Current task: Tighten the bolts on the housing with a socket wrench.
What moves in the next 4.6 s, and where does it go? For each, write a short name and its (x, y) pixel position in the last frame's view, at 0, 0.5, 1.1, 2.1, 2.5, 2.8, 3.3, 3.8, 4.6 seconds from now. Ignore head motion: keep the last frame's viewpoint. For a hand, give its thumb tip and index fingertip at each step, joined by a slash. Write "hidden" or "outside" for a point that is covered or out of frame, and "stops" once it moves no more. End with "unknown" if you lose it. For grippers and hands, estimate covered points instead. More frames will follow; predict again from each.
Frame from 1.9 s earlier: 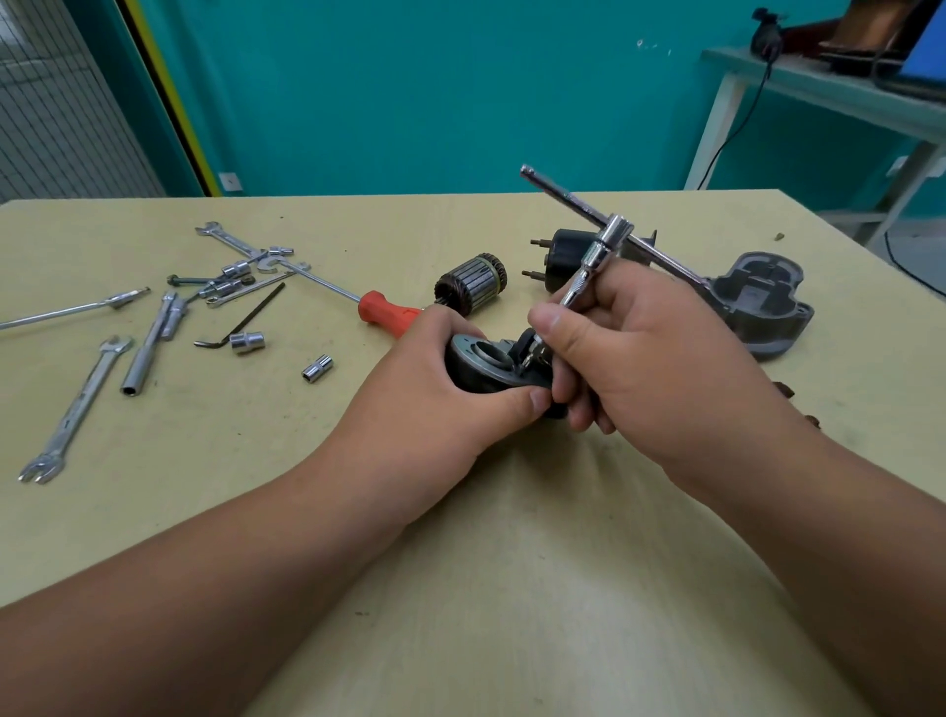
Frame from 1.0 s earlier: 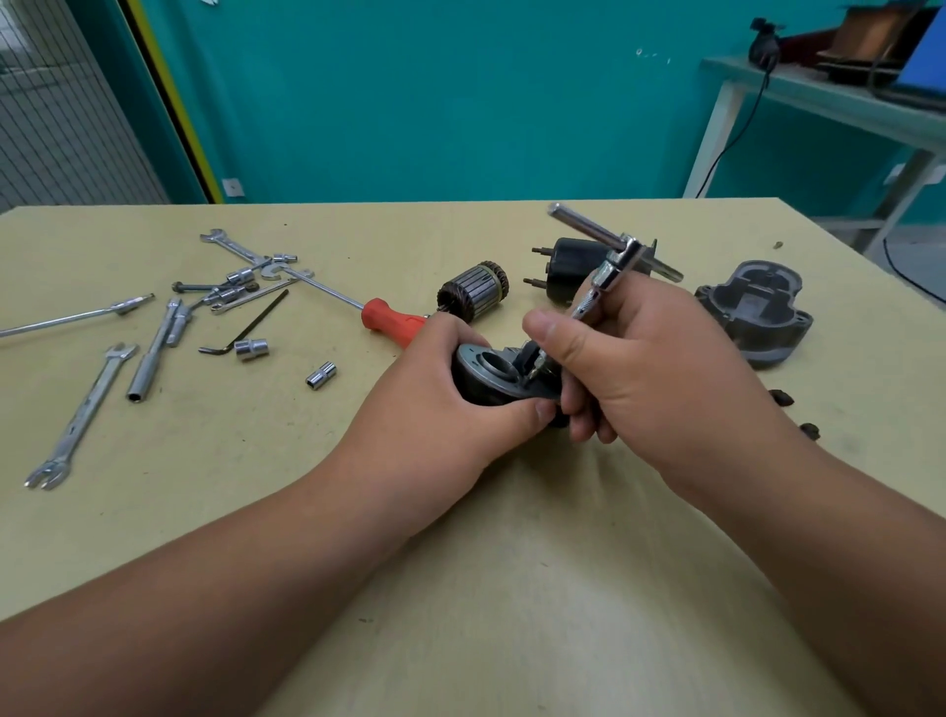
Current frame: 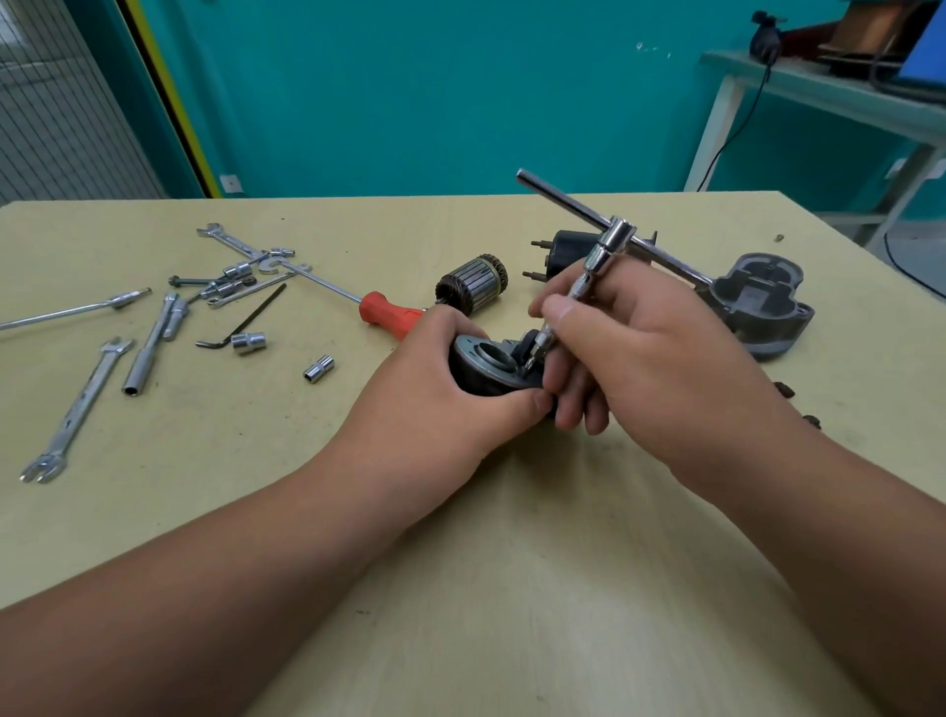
chrome T-handle socket wrench: (597, 259) (553, 262) (621, 291) (609, 308) (623, 296) (610, 293) (613, 298) (620, 295) (608, 284)
black and grey starter gear housing: (498, 368) (507, 377) (540, 369) (515, 370) (517, 363) (514, 357) (505, 361) (513, 369) (506, 363)
left hand: (553, 388)/(498, 345) (553, 370)/(534, 377) (546, 373)/(549, 375) (551, 429)/(513, 328) (553, 386)/(508, 310) (572, 373)/(514, 293) (532, 391)/(493, 293) (546, 412)/(501, 326) (533, 388)/(490, 330)
right hand: (550, 299)/(537, 320) (544, 307)/(528, 339) (634, 243)/(594, 248) (631, 327)/(590, 270) (631, 303)/(605, 269) (619, 254)/(593, 239) (623, 255)/(604, 271) (627, 252)/(607, 172) (637, 268)/(608, 241)

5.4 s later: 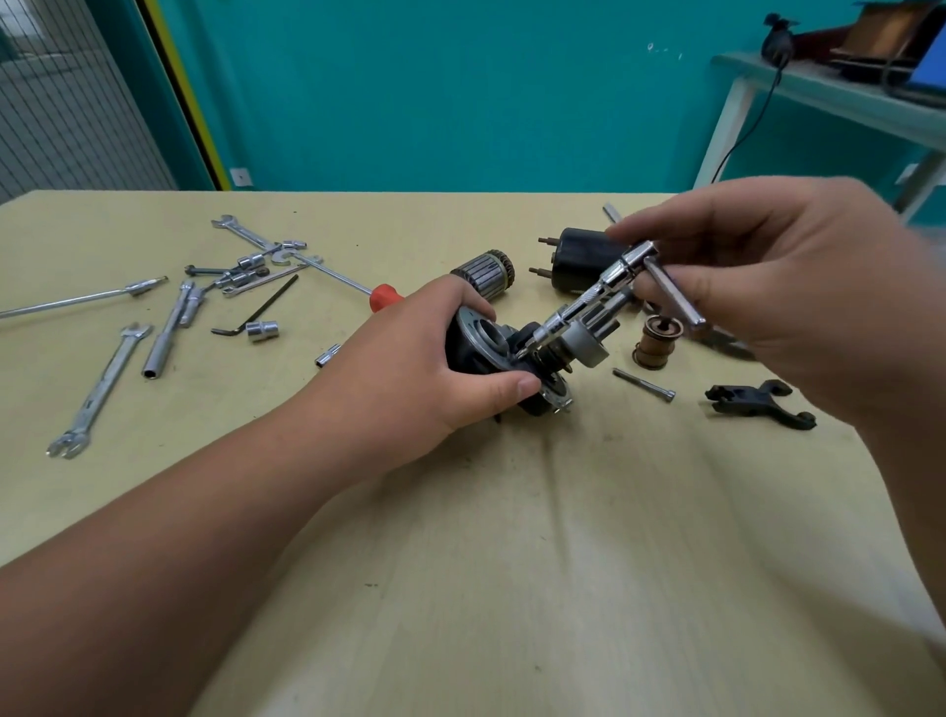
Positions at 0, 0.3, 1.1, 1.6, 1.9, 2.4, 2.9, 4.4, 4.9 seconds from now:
chrome T-handle socket wrench: (613, 275) (616, 277) (614, 296) (623, 299) (613, 274) (613, 285) (604, 293) (621, 288) (613, 293)
right hand: (632, 282)/(615, 235) (632, 273)/(609, 224) (628, 248)/(593, 243) (642, 241)/(628, 190) (672, 275)/(604, 243) (640, 275)/(599, 226) (604, 256)/(588, 137) (672, 234)/(609, 231) (633, 317)/(606, 231)

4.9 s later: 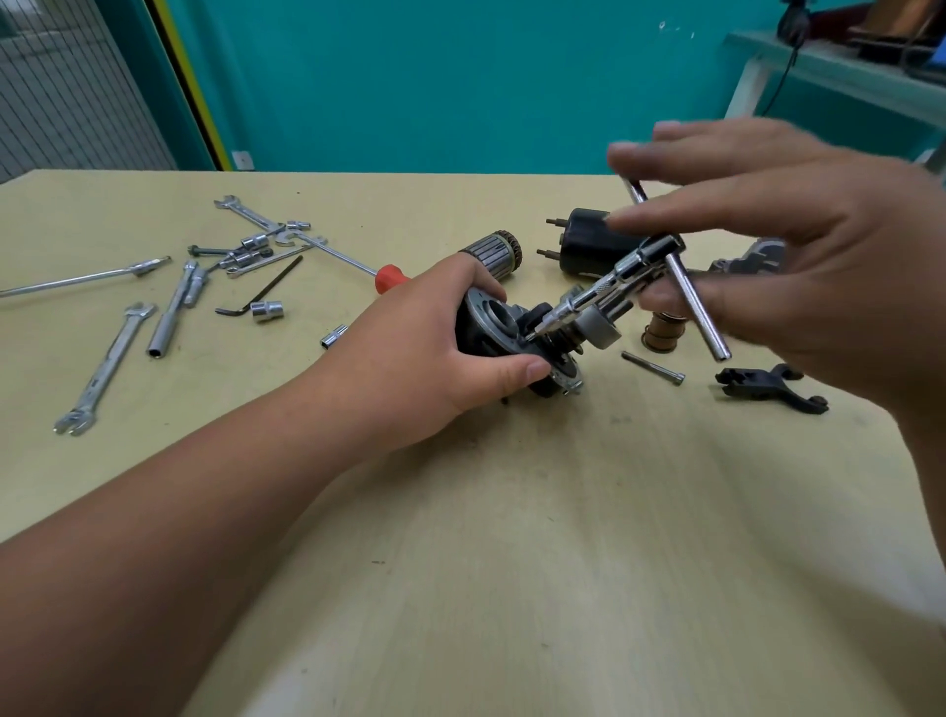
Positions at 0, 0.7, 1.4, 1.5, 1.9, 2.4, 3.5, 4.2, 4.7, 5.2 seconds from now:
chrome T-handle socket wrench: (628, 266) (616, 304) (626, 252) (628, 256) (632, 279) (637, 266) (615, 267) (635, 270) (630, 254) (626, 266)
left hand: (552, 361)/(508, 299) (564, 375)/(520, 297) (563, 372)/(515, 294) (565, 375)/(518, 294) (559, 365)/(509, 297) (552, 362)/(505, 300) (554, 358)/(503, 298) (563, 362)/(520, 290) (557, 357)/(520, 288) (554, 365)/(523, 289)
right hand: (648, 291)/(622, 201) (607, 264)/(602, 277) (656, 194)/(597, 215) (661, 206)/(589, 184) (670, 241)/(599, 171) (667, 289)/(596, 223) (626, 207)/(606, 99) (666, 227)/(609, 167) (683, 310)/(589, 205) (636, 273)/(582, 218)

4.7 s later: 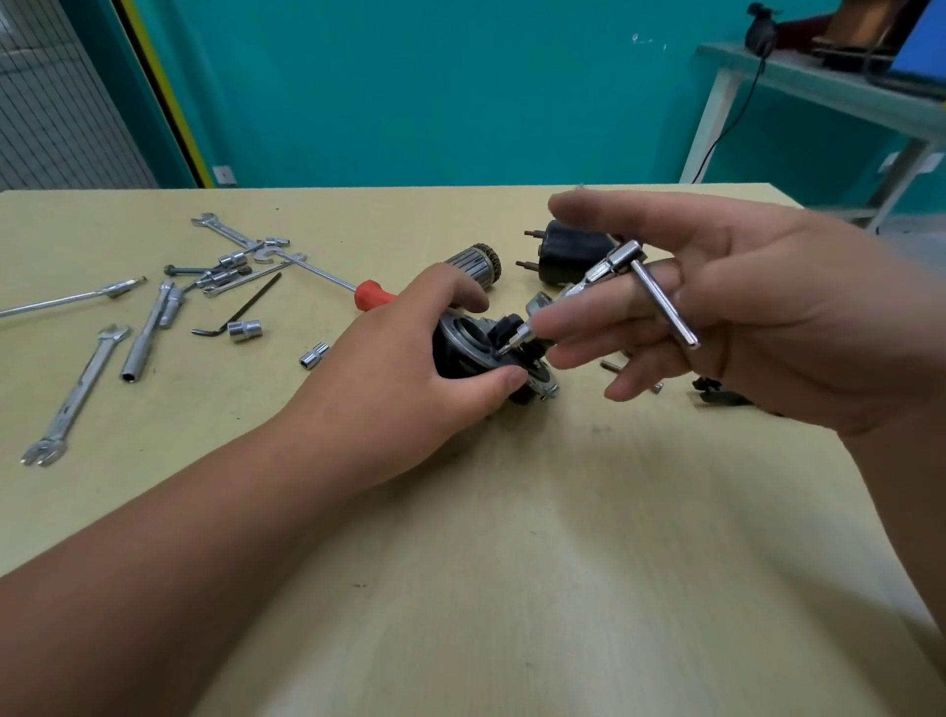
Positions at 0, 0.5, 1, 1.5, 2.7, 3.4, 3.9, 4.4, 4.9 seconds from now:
chrome T-handle socket wrench: (600, 271) (596, 284) (600, 304) (604, 306) (601, 302) (587, 314) (580, 309) (583, 295) (590, 293)
left hand: (532, 373)/(495, 304) (530, 381)/(498, 305) (535, 386)/(498, 306) (531, 384)/(491, 300) (518, 393)/(500, 314) (516, 404)/(501, 326) (519, 393)/(499, 322) stops
right hand: (653, 324)/(558, 223) (604, 291)/(551, 236) (621, 264)/(553, 275) (603, 271)/(558, 279) (630, 311)/(574, 247) (618, 309)/(555, 274) (594, 282)/(543, 256) (598, 240)/(566, 124) (603, 228)/(544, 207)

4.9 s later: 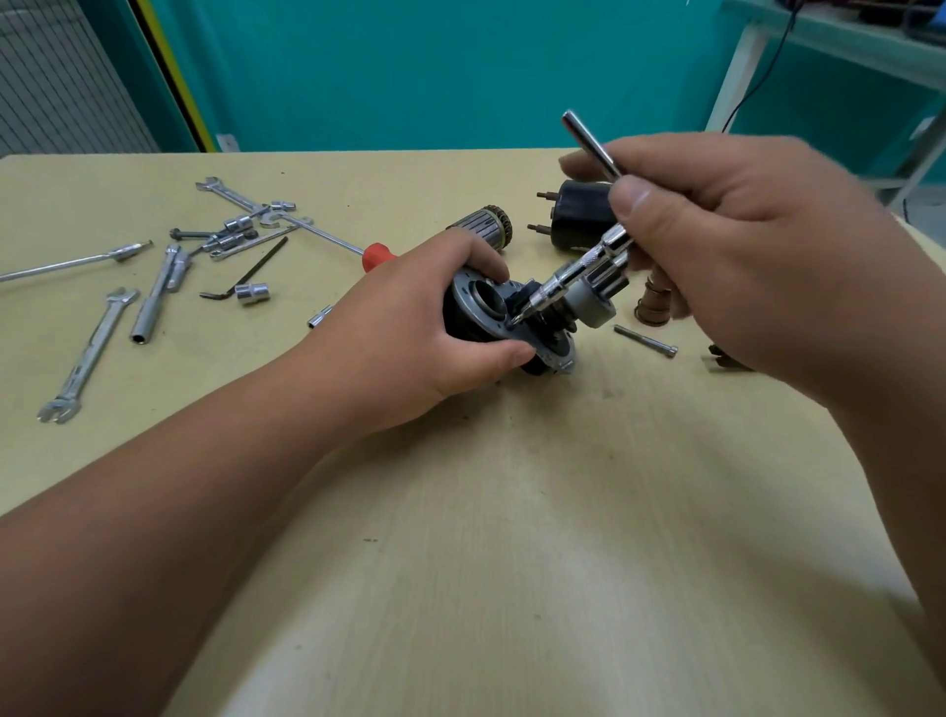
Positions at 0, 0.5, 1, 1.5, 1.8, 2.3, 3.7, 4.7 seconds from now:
right hand: (624, 172)/(561, 151) (636, 174)/(582, 84) (656, 280)/(593, 215) (634, 257)/(599, 171) (631, 256)/(601, 180) (607, 231)/(578, 215) (635, 192)/(609, 206) (616, 186)/(567, 159)

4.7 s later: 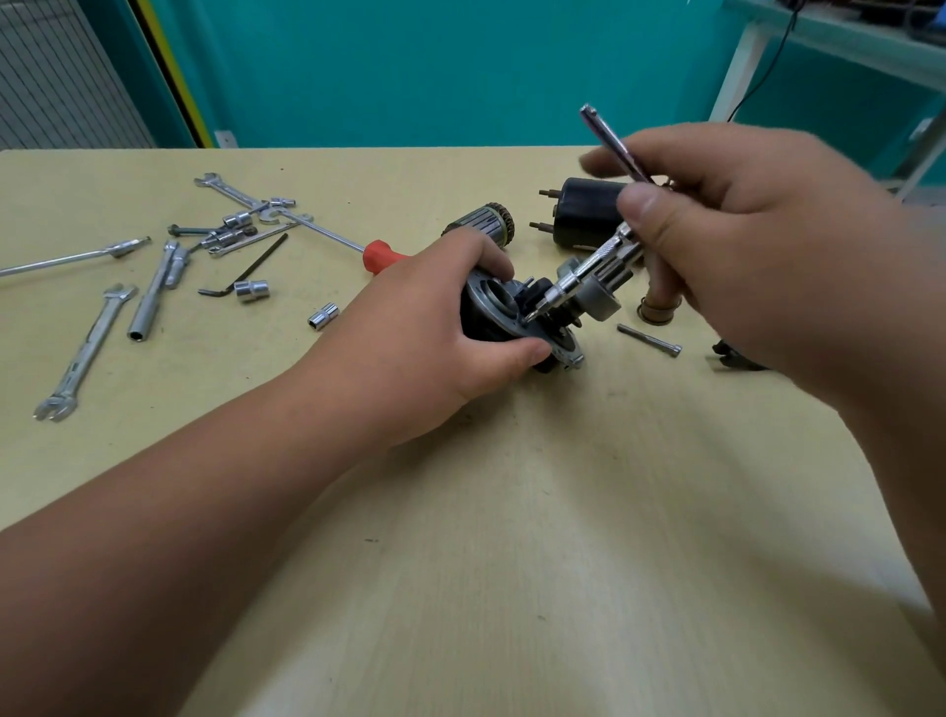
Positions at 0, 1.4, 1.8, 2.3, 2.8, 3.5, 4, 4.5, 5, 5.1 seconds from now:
chrome T-handle socket wrench: (618, 241) (613, 256) (619, 248) (625, 243) (623, 233) (620, 245) (616, 247) (622, 249) (629, 245) (637, 252)
right hand: (622, 182)/(573, 154) (627, 217)/(594, 237) (626, 199)/(572, 182) (637, 184)/(590, 211) (640, 186)/(604, 205) (632, 207)/(608, 223) (634, 211)/(601, 221) (637, 194)/(593, 199) (648, 170)/(595, 39) (658, 176)/(614, 38)

